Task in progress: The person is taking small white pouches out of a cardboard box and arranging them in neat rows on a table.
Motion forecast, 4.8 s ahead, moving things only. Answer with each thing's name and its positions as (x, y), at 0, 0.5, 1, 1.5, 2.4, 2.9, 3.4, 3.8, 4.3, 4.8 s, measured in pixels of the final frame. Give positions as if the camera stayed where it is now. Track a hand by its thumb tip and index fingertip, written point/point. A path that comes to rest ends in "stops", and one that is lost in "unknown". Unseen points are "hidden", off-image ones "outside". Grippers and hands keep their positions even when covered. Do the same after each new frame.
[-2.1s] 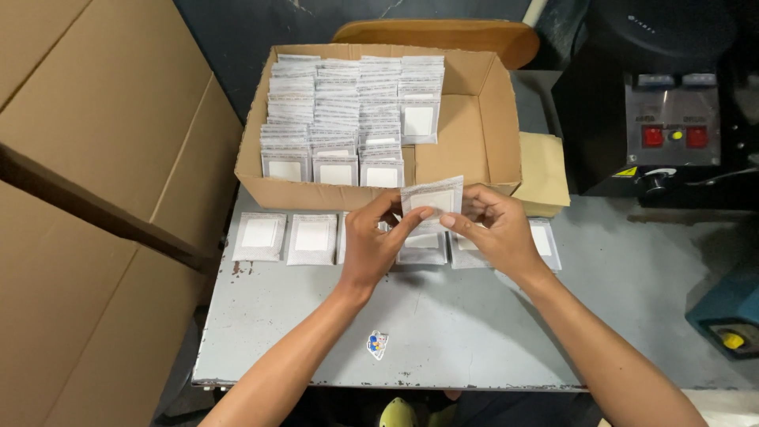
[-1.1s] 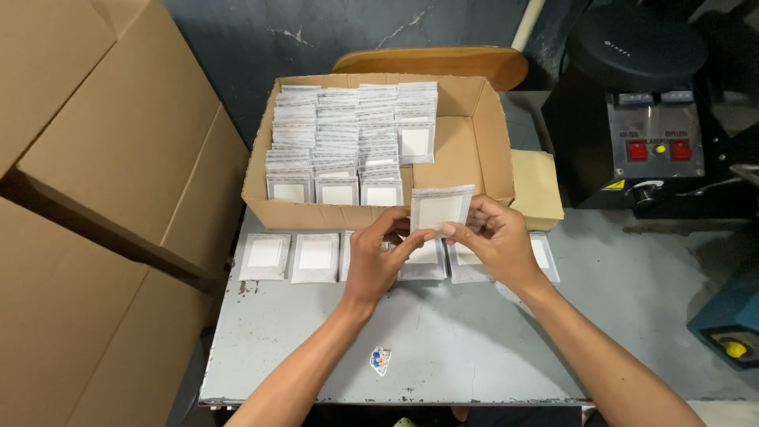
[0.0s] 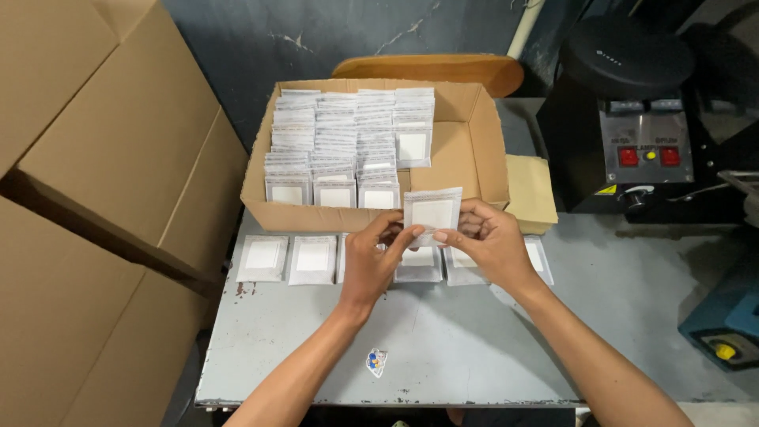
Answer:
small white pouch: (432, 215) (437, 216) (431, 208) (440, 216) (470, 254) (465, 252) (462, 252) (459, 263) stops
left hand: (423, 228)/(415, 222) (434, 238)/(423, 234) (424, 231)/(418, 223) (418, 223)/(417, 224) (431, 263)/(432, 250) (430, 262)/(432, 250) (434, 280)/(431, 254) (430, 243)/(425, 229) (391, 215)/(393, 207) (386, 216)/(390, 211)
right hand: (435, 235)/(439, 216) (450, 221)/(450, 213) (435, 231)/(439, 209) (455, 216)/(454, 214) (484, 253)/(483, 247) (490, 258)/(483, 237) (471, 282)/(458, 255) (468, 243)/(467, 232) (480, 182)/(475, 174) (436, 141)/(429, 134)

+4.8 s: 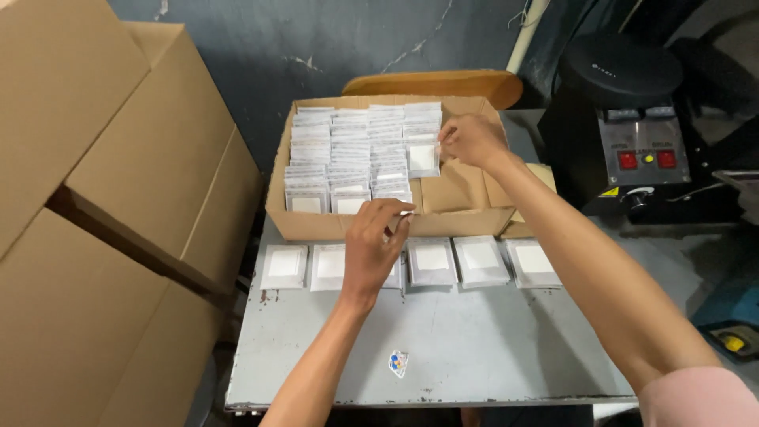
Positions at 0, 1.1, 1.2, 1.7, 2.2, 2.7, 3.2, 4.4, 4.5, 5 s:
small white pouch: (422, 158) (421, 151) (421, 151) (444, 121) (449, 223) (454, 246) (464, 238) (493, 233) (496, 230) (469, 230)
left hand: (408, 217)/(413, 211) (408, 216)/(410, 207) (408, 216)/(410, 207) (409, 216)/(409, 208) (427, 228)/(422, 214) (448, 230)/(436, 238) (461, 240)/(445, 244) (470, 254)/(460, 265) (470, 259)/(456, 268) (456, 238)/(441, 246)
right hand: (448, 148)/(441, 142) (431, 155)/(438, 131) (430, 151)/(437, 134) (455, 105)/(454, 98) (472, 195)/(473, 189) (452, 238)/(454, 233) (463, 227)/(463, 211) (489, 210)/(491, 211) (497, 204)/(496, 206) (452, 262)/(458, 215)

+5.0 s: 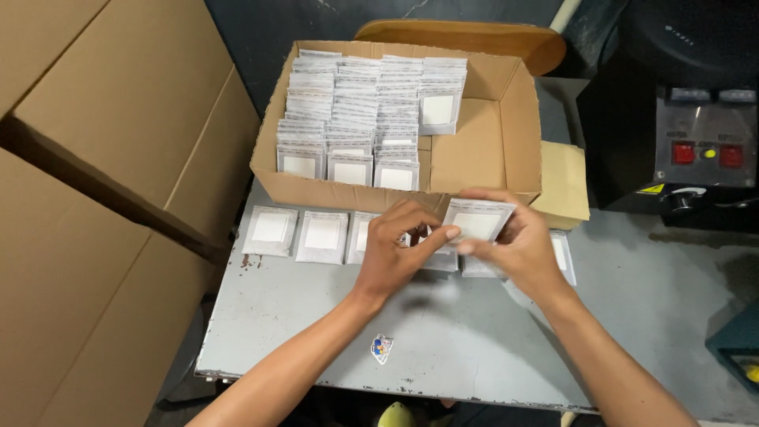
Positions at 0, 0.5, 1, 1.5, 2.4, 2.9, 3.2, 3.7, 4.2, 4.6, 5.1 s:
small white pouch: (476, 224) (456, 208) (467, 218) (462, 223) (471, 233) (461, 233) (452, 230) (460, 197) stops
left hand: (459, 230)/(440, 238) (438, 210)/(427, 227) (453, 220)/(433, 234) (436, 209)/(438, 220) (468, 251)/(451, 242) (462, 241)/(440, 254) (457, 218)/(439, 224) (451, 228)/(435, 200) (448, 224)/(433, 190) (457, 223)/(437, 216) (443, 219)/(438, 216)
right hand: (451, 256)/(465, 201) (459, 227)/(448, 224) (501, 204)/(487, 217) (481, 224)/(479, 190) (471, 227)/(479, 224) (491, 201)/(483, 208) (469, 221)/(472, 228) (466, 219)/(473, 211) (466, 228)/(479, 198) (458, 232)/(469, 205) (474, 210)/(463, 209)

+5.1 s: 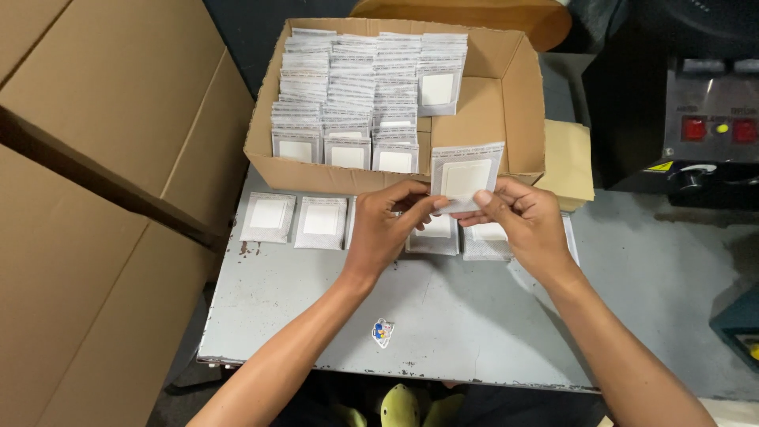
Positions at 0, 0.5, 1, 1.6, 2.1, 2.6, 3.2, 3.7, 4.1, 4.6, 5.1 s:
small white pouch: (465, 178) (446, 202) (467, 194) (514, 166) (578, 219) (561, 237) (562, 236) (564, 248) stops
left hand: (444, 202)/(438, 200) (425, 182)/(430, 189) (459, 216)/(444, 207) (444, 208)/(449, 193) (451, 227)/(449, 210) (451, 228)/(453, 211) (449, 232)/(451, 212) (446, 238)/(451, 214) (448, 223)/(449, 209) (429, 197)/(436, 164) (425, 197)/(429, 171)
right hand: (476, 192)/(465, 192) (463, 208)/(456, 212) (467, 207)/(475, 197) (519, 171)/(524, 151) (583, 222)/(602, 188) (568, 250)/(575, 224) (550, 282)/(552, 237) (553, 272)/(551, 234) (552, 274)/(559, 228) (539, 175)/(548, 150) (458, 94)/(453, 65)

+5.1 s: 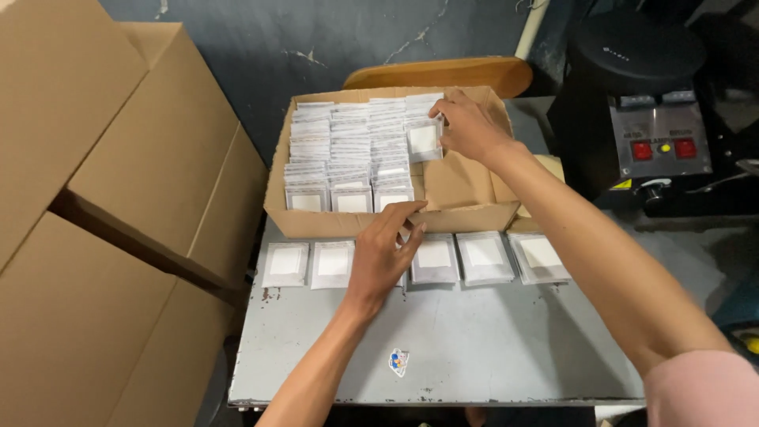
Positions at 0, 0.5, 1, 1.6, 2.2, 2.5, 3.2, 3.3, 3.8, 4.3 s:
small white pouch: (423, 140) (429, 145) (433, 144) (434, 107) (481, 214) (482, 214) (475, 213) (472, 209) (467, 185) (466, 186)
left hand: (424, 227)/(425, 205) (416, 220)/(420, 204) (423, 159)/(425, 148) (431, 111)/(427, 107) (464, 192)/(467, 202) (476, 221)/(462, 214) (462, 213)/(457, 213) (458, 211)/(451, 210) (457, 213)/(441, 190) (454, 205)/(452, 202)
right hand: (443, 141)/(435, 118) (437, 145)/(439, 123) (441, 138)/(439, 125) (446, 104)/(447, 93) (480, 196)/(481, 185) (484, 199)/(490, 193) (473, 211)/(477, 211) (469, 222)/(474, 204) (466, 215)/(472, 192) (486, 196)/(479, 194)

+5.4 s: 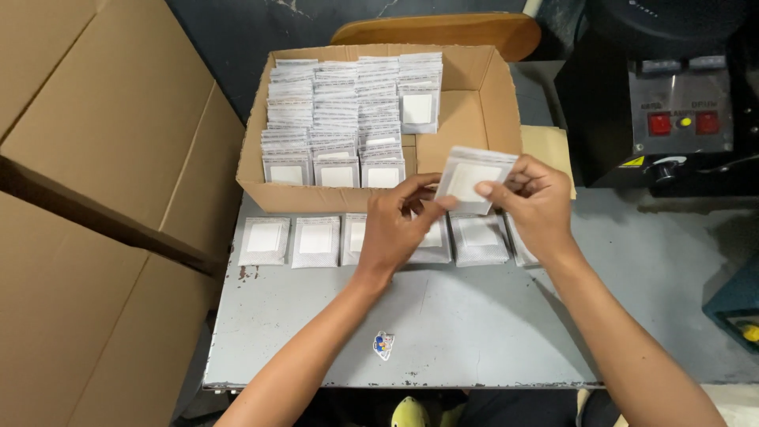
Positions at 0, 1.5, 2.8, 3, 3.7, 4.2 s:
small white pouch: (474, 180) (471, 167) (552, 230) (544, 233) (538, 234) (538, 234)
left hand: (453, 196)/(447, 178) (453, 202)/(444, 177) (485, 258)/(483, 237) (486, 260)/(480, 240) (476, 268)/(480, 239) (469, 265)/(481, 238)
right hand: (481, 187)/(495, 176) (488, 172)/(489, 175) (568, 235)/(568, 221) (560, 239)/(559, 226) (552, 250)/(556, 215) (531, 274)/(524, 235)

